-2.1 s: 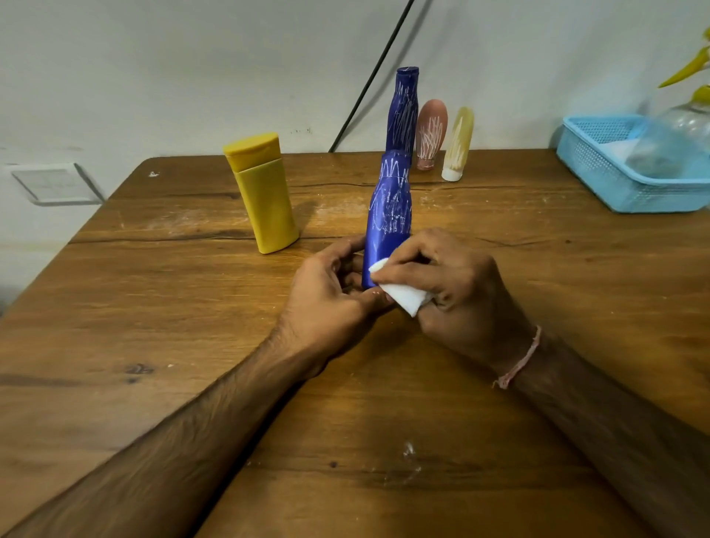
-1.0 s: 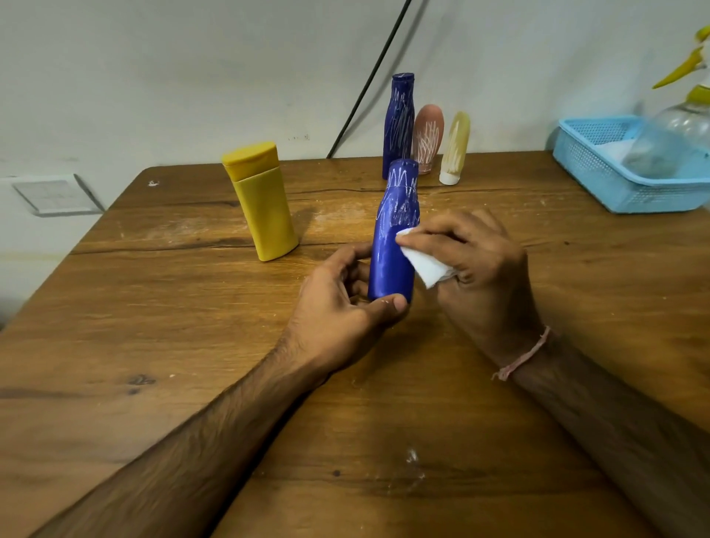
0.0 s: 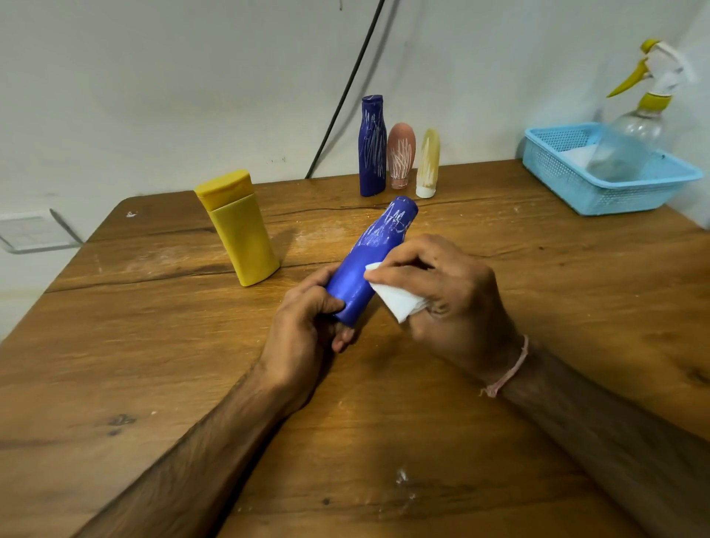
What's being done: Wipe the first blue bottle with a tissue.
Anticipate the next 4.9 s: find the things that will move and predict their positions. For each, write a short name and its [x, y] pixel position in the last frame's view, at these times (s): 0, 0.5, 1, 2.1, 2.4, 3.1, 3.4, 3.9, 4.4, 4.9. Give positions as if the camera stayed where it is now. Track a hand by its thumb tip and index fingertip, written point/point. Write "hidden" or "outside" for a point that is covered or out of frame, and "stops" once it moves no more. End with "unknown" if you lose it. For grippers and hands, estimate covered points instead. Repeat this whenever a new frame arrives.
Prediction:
blue plastic bottle: [369, 260] [371, 264] [376, 265] [371, 268] [373, 274] [379, 277] [377, 280] [366, 272] [368, 272] [373, 279]
white tissue: [397, 296] [416, 271] [437, 251] [401, 285] [401, 282] [406, 274] [398, 284] [414, 271] [402, 285] [423, 265]
left hand: [342, 309]/[366, 277] [335, 314]/[357, 276] [347, 311]/[370, 279] [389, 308]/[360, 271] [381, 313]/[360, 265] [378, 316]/[366, 271] [380, 317]/[364, 271] [387, 311]/[355, 278] stops
right hand: [397, 278]/[383, 259] [412, 265]/[407, 231] [430, 253]/[425, 219] [407, 276]/[393, 251] [403, 279]/[386, 253] [398, 279]/[382, 251] [400, 282]/[385, 252] [419, 271]/[403, 243] [407, 277]/[392, 255] [414, 271]/[401, 241]

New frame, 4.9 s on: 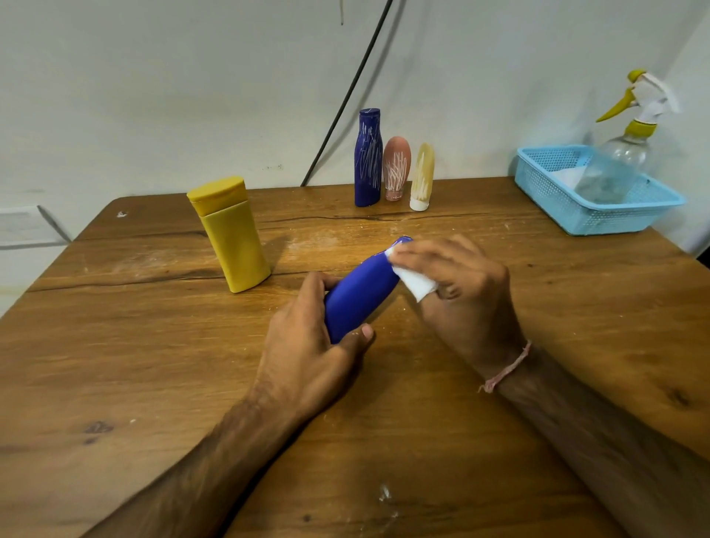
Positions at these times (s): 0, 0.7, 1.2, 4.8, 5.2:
white tissue: [414, 278] [398, 293] [420, 274] hidden hidden
left hand: [375, 326]/[346, 288] [375, 321]/[350, 273] [376, 321]/[352, 275] unknown

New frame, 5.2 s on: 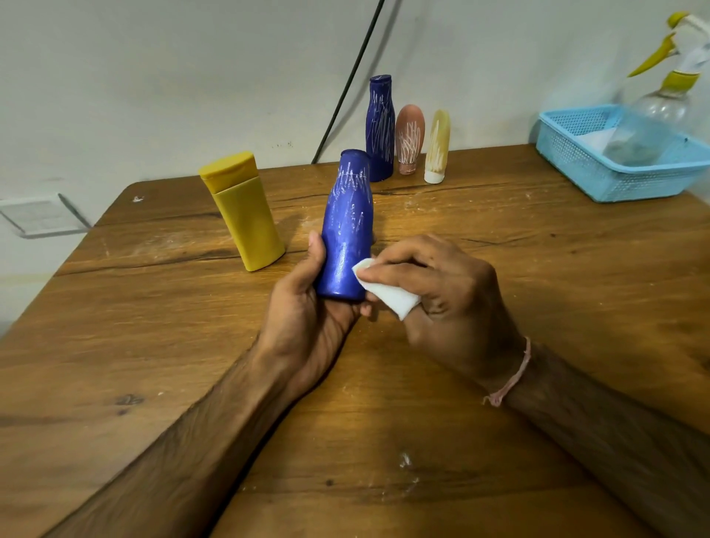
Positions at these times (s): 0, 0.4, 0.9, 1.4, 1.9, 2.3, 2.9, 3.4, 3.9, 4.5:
blue plastic bottle: hidden hidden [367, 243] [373, 240] [378, 242] [382, 245] [394, 254] [378, 255] [367, 261] [368, 262]
white tissue: hidden hidden [409, 272] [393, 289] [394, 293] [409, 268] [428, 260] [404, 287] [421, 271] [430, 263]

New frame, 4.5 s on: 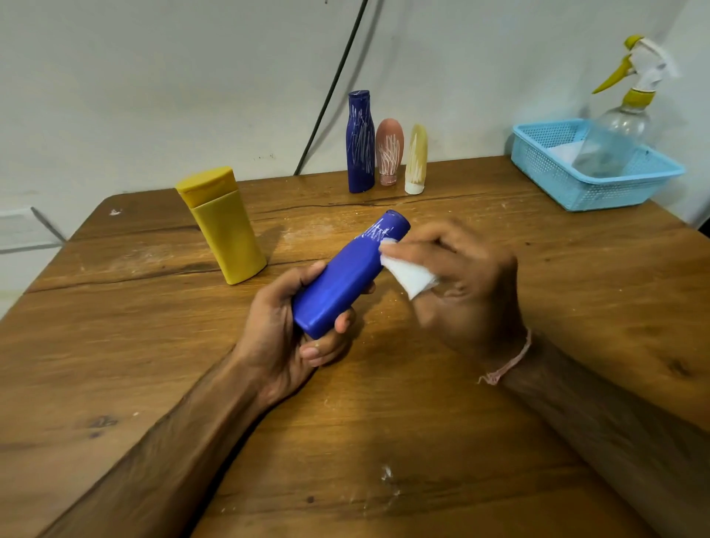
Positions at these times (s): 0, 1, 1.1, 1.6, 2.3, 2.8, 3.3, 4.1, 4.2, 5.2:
blue plastic bottle: [347, 274] [363, 280] [365, 279] [366, 269] [370, 268] [370, 268] [365, 269] [344, 263] [347, 255] [358, 263]
white tissue: [408, 273] [413, 270] [429, 253] [411, 273] [435, 250] [416, 260] [392, 279] [401, 267] [402, 280] [356, 324]
left hand: [322, 268]/[373, 290] [346, 272]/[367, 297] [362, 280]/[368, 300] [381, 297]/[368, 271] [374, 300]/[357, 250] [371, 301]/[354, 242] [370, 294]/[357, 253] [323, 260]/[359, 280] [319, 257]/[372, 276] [332, 263]/[383, 276]
right hand: [407, 260]/[399, 235] [411, 263]/[399, 237] [421, 253]/[410, 226] [408, 263]/[397, 240] [424, 247]/[415, 222] [411, 254]/[402, 229] [389, 274]/[373, 251] [398, 261]/[388, 241] [399, 258]/[390, 239] [353, 313]/[343, 284]

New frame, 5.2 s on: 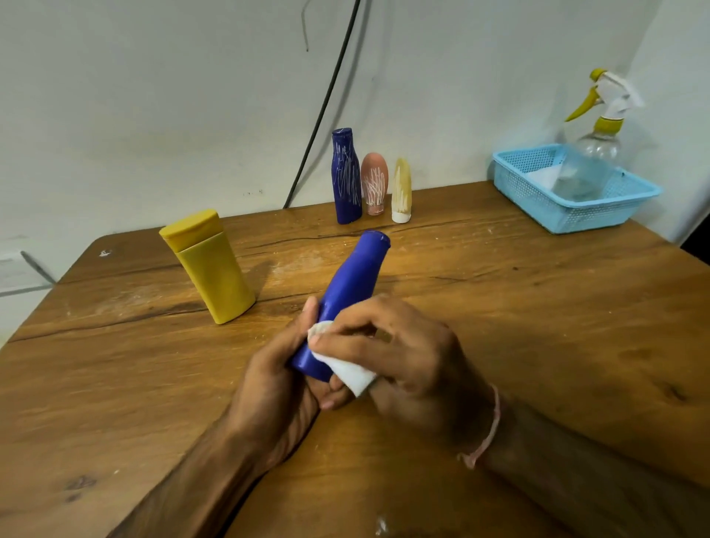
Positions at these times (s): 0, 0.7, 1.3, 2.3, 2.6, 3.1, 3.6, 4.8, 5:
blue plastic bottle: [344, 302] [351, 324] [343, 303] [343, 314] [346, 316] [342, 316] [345, 323] [259, 323] [158, 332]
white tissue: [345, 365] [405, 287] [410, 301] [418, 291] [417, 292] [426, 297] [414, 296] [389, 315] [385, 318]
left hand: [318, 303]/[371, 313] [326, 323]/[365, 361] [360, 356]/[337, 292] [350, 357]/[342, 297] [353, 361]/[345, 299] [352, 359]/[345, 299] [354, 366]/[351, 302] [300, 365]/[265, 315] [211, 346]/[169, 322]
right hand: [341, 353]/[330, 324] [406, 275]/[397, 249] [411, 281]/[403, 255] [417, 277]/[399, 259] [415, 278]/[396, 257] [417, 281]/[396, 260] [410, 282]/[389, 260] [380, 309]/[368, 299] [376, 310]/[364, 302]

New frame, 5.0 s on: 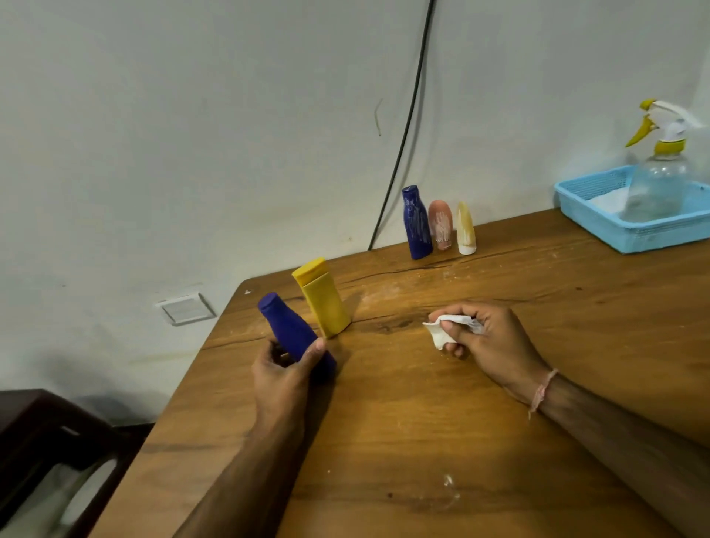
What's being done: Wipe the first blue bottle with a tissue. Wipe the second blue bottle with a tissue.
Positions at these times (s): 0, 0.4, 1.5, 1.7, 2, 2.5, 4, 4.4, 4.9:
blue plastic bottle: [295, 335] [275, 322] stops
blue plastic bottle: [416, 223] [416, 223] [418, 220] [415, 221] [403, 258] [380, 300] [385, 302] [389, 301] [399, 308]
white tissue: [448, 329] [448, 325] [458, 310] [459, 309] [471, 301] [437, 344] [427, 322] [422, 341] [442, 312]
left hand: [325, 346]/[298, 332] [309, 335]/[273, 320] [432, 248]/[407, 242] [431, 249]/[410, 239] [428, 287]/[406, 274] [410, 340]/[402, 325] [418, 346]/[402, 323] [414, 342]/[405, 319] [411, 346]/[408, 323]
right hand: [441, 323]/[431, 317] [444, 317]/[432, 314] [457, 297]/[448, 293] [458, 297]/[450, 293] [461, 296]/[464, 284] [429, 341]/[421, 324] [421, 320]/[410, 303] [415, 333]/[409, 314] [429, 317]/[422, 300]

